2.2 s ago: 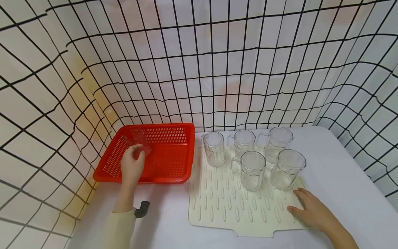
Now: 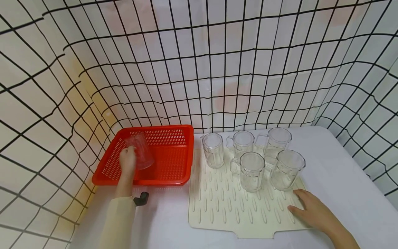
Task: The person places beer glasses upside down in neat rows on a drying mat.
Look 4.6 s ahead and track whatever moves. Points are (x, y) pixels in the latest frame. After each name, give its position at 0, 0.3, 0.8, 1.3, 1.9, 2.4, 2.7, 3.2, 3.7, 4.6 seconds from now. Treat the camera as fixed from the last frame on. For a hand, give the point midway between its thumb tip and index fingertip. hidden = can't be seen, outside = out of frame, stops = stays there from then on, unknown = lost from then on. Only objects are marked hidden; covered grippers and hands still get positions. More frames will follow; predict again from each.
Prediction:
clear beer glass with handle: (141, 150) (141, 149) (147, 140) (158, 137) (172, 139) (181, 142) (187, 147) (198, 155) (209, 165) (224, 178)
left hand: (136, 148) (134, 147) (138, 142) (146, 141) (157, 144) (165, 147) (170, 152) (180, 160) (192, 169) (206, 184)

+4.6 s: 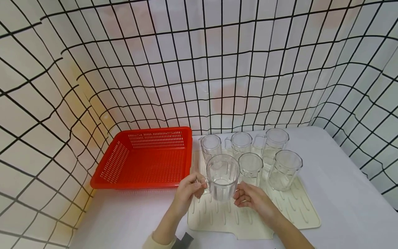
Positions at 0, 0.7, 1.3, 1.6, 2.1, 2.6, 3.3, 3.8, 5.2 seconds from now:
clear beer glass with handle: (223, 178) (236, 194) (235, 199) (233, 201) (230, 200) (228, 200) (225, 194) (223, 184) (217, 175)
left hand: (205, 185) (219, 208) (217, 213) (215, 213) (202, 189) (209, 183) (209, 174) (210, 165) (205, 162)
right hand: (240, 186) (245, 174) (243, 180) (241, 182) (238, 183) (238, 184) (232, 185) (229, 177) (222, 171)

